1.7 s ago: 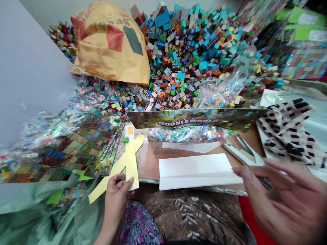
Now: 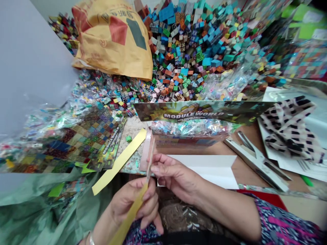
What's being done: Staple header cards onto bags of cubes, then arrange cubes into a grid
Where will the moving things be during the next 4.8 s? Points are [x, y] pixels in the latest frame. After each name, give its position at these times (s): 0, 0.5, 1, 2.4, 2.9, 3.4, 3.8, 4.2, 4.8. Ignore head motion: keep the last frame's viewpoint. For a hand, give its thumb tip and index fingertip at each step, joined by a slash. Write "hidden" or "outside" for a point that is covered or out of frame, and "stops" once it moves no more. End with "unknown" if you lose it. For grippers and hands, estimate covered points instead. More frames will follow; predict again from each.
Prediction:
bag of cubes with Module World header card: [192, 125] [192, 125] [192, 125] [192, 125] [192, 125] [192, 125] [192, 125] [205, 118] [212, 125]
yellow label backing strip: [134, 211] [148, 193] [172, 193] [117, 204] [91, 215] hidden hidden hidden hidden
white and orange barcode label: [151, 158] [175, 159] [176, 168] [181, 164] [175, 179] [193, 166] [221, 142] [241, 127] [238, 111]
left hand: [148, 189]/[144, 200] [159, 180]/[158, 185] [172, 181]/[181, 188] [111, 199]/[110, 208] [158, 159]/[168, 184] [183, 165]/[176, 168] [190, 140]/[192, 134] [195, 121]/[206, 94] [203, 114]/[209, 92]
right hand: [149, 173]/[148, 162] [171, 165]/[175, 158] [181, 184]/[174, 176] [198, 160]/[192, 161] [205, 193]/[193, 181] [216, 161]/[211, 162] [253, 145]/[248, 146] [271, 128]/[273, 128] [266, 113]/[270, 116]

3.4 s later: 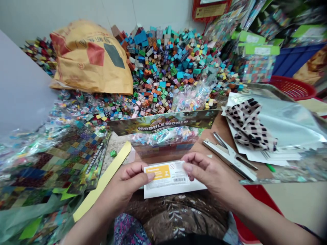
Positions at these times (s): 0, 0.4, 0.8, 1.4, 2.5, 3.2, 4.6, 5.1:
bag of cubes with Module World header card: [163, 133] [163, 133] [174, 129] [182, 133] [186, 132] [183, 133] hidden hidden
white and orange barcode label: [168, 173] [188, 148] [202, 133] [198, 120] [198, 117] [198, 117] hidden hidden
left hand: [157, 174]/[154, 177] [156, 151]/[159, 146] [164, 132]/[169, 109] [172, 125]/[174, 106] [182, 117]/[175, 120] [179, 117]/[174, 120] [169, 170]/[167, 170] [164, 162]/[164, 164]
right hand: [183, 166]/[184, 167] [209, 148]/[209, 149] [221, 132]/[224, 131] [217, 120]/[219, 122] unknown

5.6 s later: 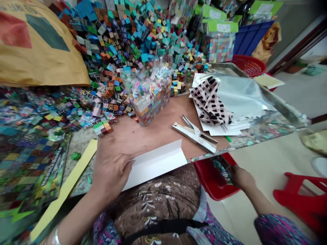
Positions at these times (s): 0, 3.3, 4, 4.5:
clear bag of cubes: [151, 92] [141, 111] [129, 117] [129, 117]
folded Module World header card, white inside: [153, 164] [153, 164] [147, 170] [148, 169]
right hand: [228, 169]/[232, 172] [165, 88]/[159, 94] [150, 158]/[151, 160] [147, 158]/[147, 161]

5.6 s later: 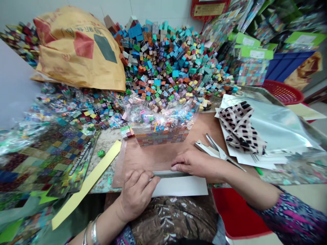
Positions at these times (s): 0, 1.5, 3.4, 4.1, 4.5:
folded Module World header card, white inside: [168, 177] [157, 179] [159, 92] [162, 109] [158, 110]
left hand: [153, 180]/[159, 179] [126, 189]/[137, 180] unknown
right hand: [172, 169]/[173, 174] [190, 180]/[179, 161] [187, 80]/[186, 77] [188, 107]/[183, 93] [170, 112]/[167, 104]

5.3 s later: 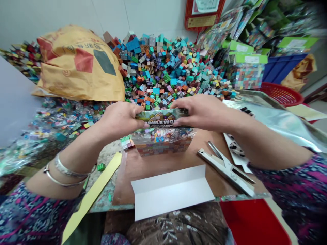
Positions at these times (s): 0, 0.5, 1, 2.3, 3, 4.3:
silver plier stapler: [226, 169] [226, 169] [226, 169] [226, 169] [226, 169] [304, 153]
left hand: [148, 124]/[139, 125] [144, 125]/[145, 123] [143, 126]/[141, 124] [137, 126]/[136, 120] [141, 125]/[135, 115] [141, 126]/[137, 119]
right hand: [175, 123]/[176, 117] [185, 121]/[189, 123] unknown

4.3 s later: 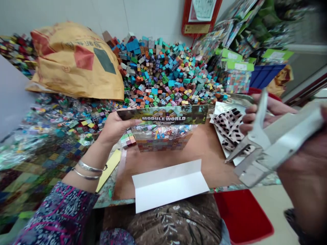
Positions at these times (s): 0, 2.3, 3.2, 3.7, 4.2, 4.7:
clear bag of cubes: [162, 136] [155, 139] [162, 138] [161, 138] [162, 139] [164, 137]
silver plier stapler: [278, 140] [122, 83] [173, 76] [166, 82] [171, 82] [238, 64]
left hand: [143, 122]/[139, 116] [138, 124]/[140, 119] [137, 124]/[132, 122] [138, 124]/[133, 120] [138, 124]/[132, 122] [137, 124]/[133, 117]
right hand: [310, 101]/[251, 91] [115, 70]/[129, 69] [160, 61]/[167, 62] [155, 69]/[166, 67] [156, 71]/[168, 68] [260, 31]/[238, 43]

